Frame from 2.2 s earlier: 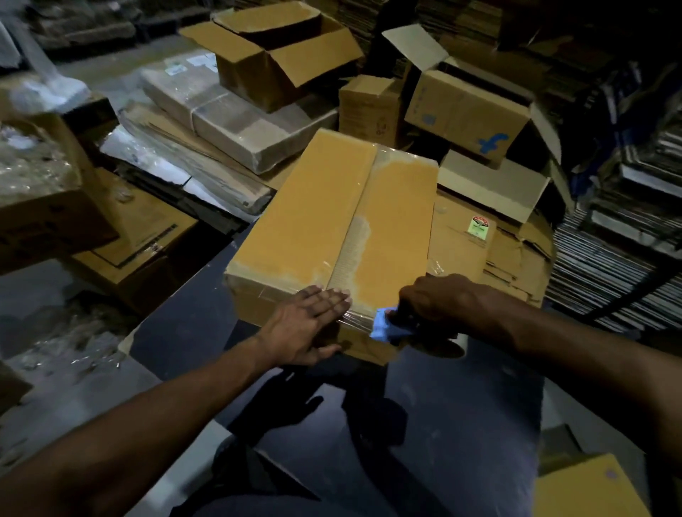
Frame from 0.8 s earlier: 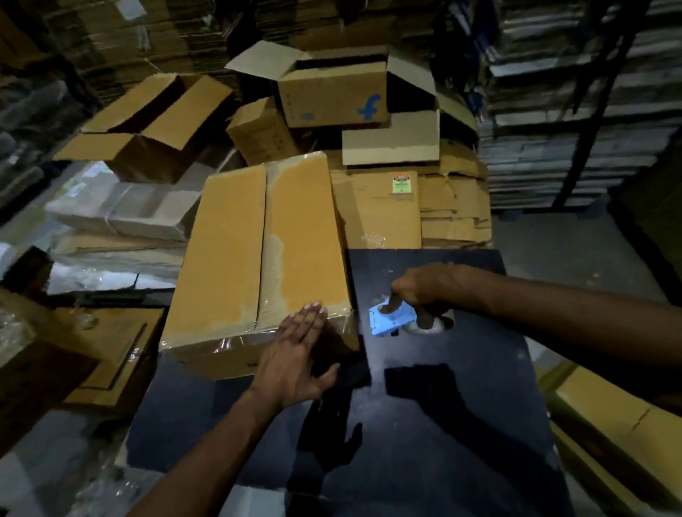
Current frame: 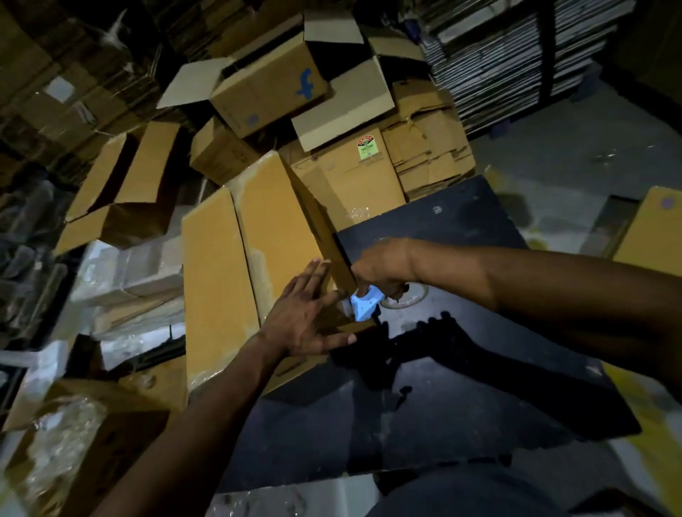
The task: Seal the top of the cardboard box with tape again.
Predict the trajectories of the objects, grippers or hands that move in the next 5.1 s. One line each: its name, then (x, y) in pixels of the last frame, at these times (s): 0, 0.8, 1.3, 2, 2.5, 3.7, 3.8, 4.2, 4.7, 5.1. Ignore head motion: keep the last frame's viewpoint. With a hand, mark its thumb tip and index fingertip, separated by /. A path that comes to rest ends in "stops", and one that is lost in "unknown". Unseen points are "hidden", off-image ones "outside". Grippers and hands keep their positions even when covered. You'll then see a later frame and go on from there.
orange-brown cardboard box with torn seam: (261, 277) (267, 277) (269, 278) (261, 283) (262, 282) (299, 238) (299, 236) (293, 245) stops
blue tape dispenser with tape roll: (384, 297) (382, 304) (437, 326) (445, 309) stops
left hand: (353, 330)/(347, 283) (356, 326)/(357, 293) (345, 286)/(345, 278) (333, 285)/(340, 273) (347, 265)/(355, 256) (360, 243)/(377, 227) stops
right hand: (398, 289)/(363, 280) (389, 290)/(373, 280) (442, 313)/(428, 309) (378, 318)/(354, 278) (382, 308)/(379, 277) (373, 276)/(395, 241) (360, 274)/(383, 237) (367, 225)/(370, 235) (389, 237)/(390, 234) (354, 245)/(385, 226)

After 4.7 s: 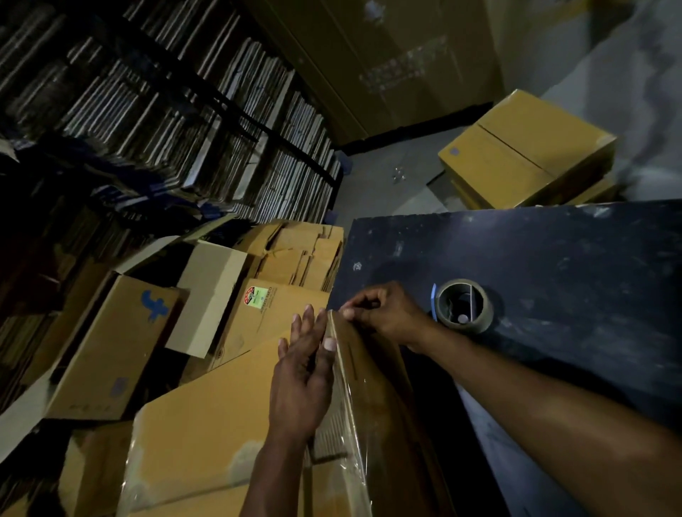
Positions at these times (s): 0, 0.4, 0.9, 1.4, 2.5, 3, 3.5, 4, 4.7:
orange-brown cardboard box with torn seam: (275, 437) (275, 442) (266, 511) (251, 509) outside outside outside outside outside
left hand: (331, 336)/(327, 304) (326, 337)/(322, 305) (311, 338)/(292, 305) outside outside/(337, 512) outside/(336, 504) outside/(340, 510) outside outside
right hand: (347, 306)/(344, 303) (326, 340)/(332, 294) (333, 382)/(339, 324) (323, 416)/(324, 342) outside/(317, 459) (400, 498)/(329, 465) outside/(324, 470) outside/(322, 478) outside/(326, 476)

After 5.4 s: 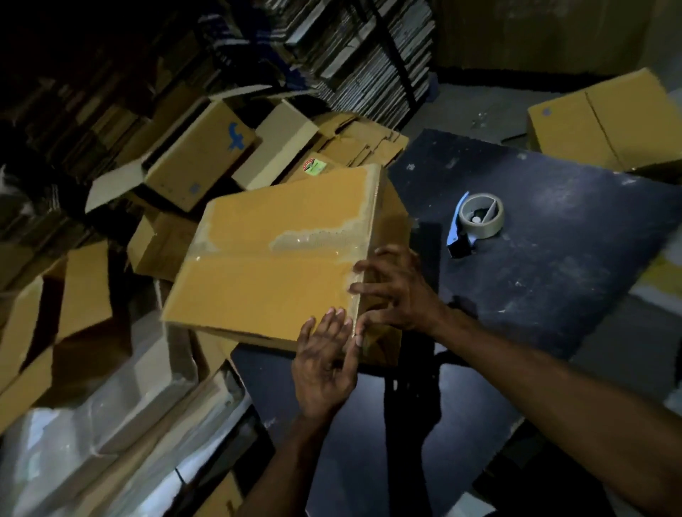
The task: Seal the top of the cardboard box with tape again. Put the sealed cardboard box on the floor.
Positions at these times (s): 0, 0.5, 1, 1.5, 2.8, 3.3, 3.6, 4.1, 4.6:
orange-brown cardboard box with torn seam: (293, 261) (289, 309) (304, 320) (305, 333) outside outside outside (636, 69) (624, 79)
left hand: (352, 332)/(349, 314) (250, 366)/(261, 399) (230, 338)/(208, 357) (202, 327)/(199, 351) outside outside outside (593, 60)/(550, 75) (620, 92)/(582, 99)
right hand: (355, 312)/(351, 278) (332, 279)/(330, 253) (310, 272)/(323, 233) (289, 255)/(307, 232) outside outside outside (679, 43)/(681, 39) (669, 77)/(672, 62)

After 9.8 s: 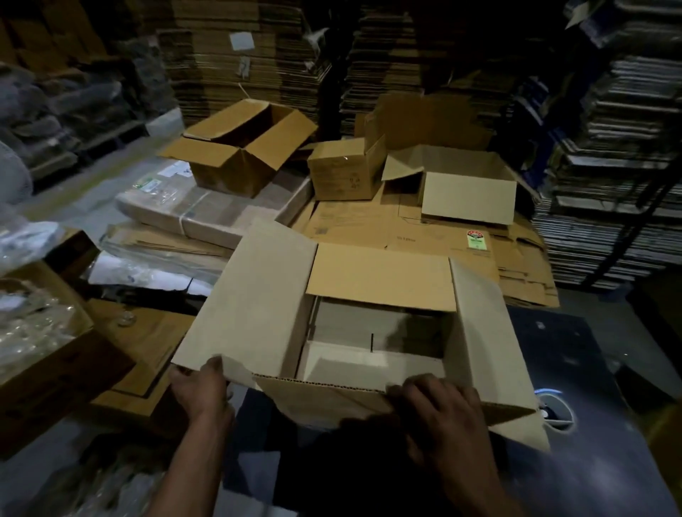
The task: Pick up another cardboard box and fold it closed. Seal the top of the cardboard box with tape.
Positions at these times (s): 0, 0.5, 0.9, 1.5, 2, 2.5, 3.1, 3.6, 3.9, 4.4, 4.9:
blue tape dispenser with tape roll: (553, 410) (553, 410) (553, 410) (553, 410) (553, 410) (553, 410) (553, 410) (528, 411) (519, 381) (503, 329) (420, 308)
cardboard box with blue f logo: (375, 339) (380, 343) (375, 329) (385, 338) (369, 328) (347, 351) (342, 366) (346, 382) (344, 383) (392, 385) (411, 378)
left hand: (223, 357)/(200, 348) (289, 364)/(252, 372) (288, 345)/(267, 329) (382, 386)/(349, 346) (376, 388)/(350, 347) (312, 361)/(301, 336) (316, 365)/(296, 344) (380, 349)/(357, 327) (376, 350)/(361, 338) (420, 350)/(404, 341) (363, 290)/(377, 300)
right hand: (391, 440)/(388, 387) (417, 357)/(422, 328) (409, 377)/(421, 360) (521, 415)/(528, 436) (449, 390)/(440, 378) (347, 454)/(353, 455) (415, 362)/(456, 341) (528, 393)/(532, 387) unknown

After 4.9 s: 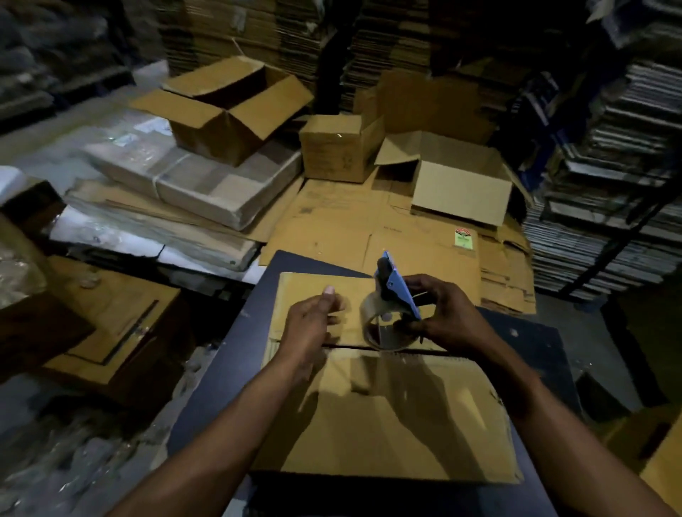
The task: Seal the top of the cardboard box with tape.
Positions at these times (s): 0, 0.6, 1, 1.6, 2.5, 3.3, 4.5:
blue tape dispenser with tape roll: (391, 306) (337, 296) (336, 299) (321, 333) (303, 348) (294, 347) (340, 357)
left hand: (330, 283)/(345, 295) (309, 273)/(322, 279) (315, 275)/(317, 284) (252, 312)/(254, 322) (247, 341)/(249, 356) (267, 352)/(255, 354) (327, 388)/(301, 332)
right hand: (404, 324)/(395, 280) (351, 316)/(344, 276) (349, 314)/(344, 278) (332, 340)/(317, 295) (311, 355)/(294, 318) (304, 355)/(296, 327) (339, 361)/(333, 346)

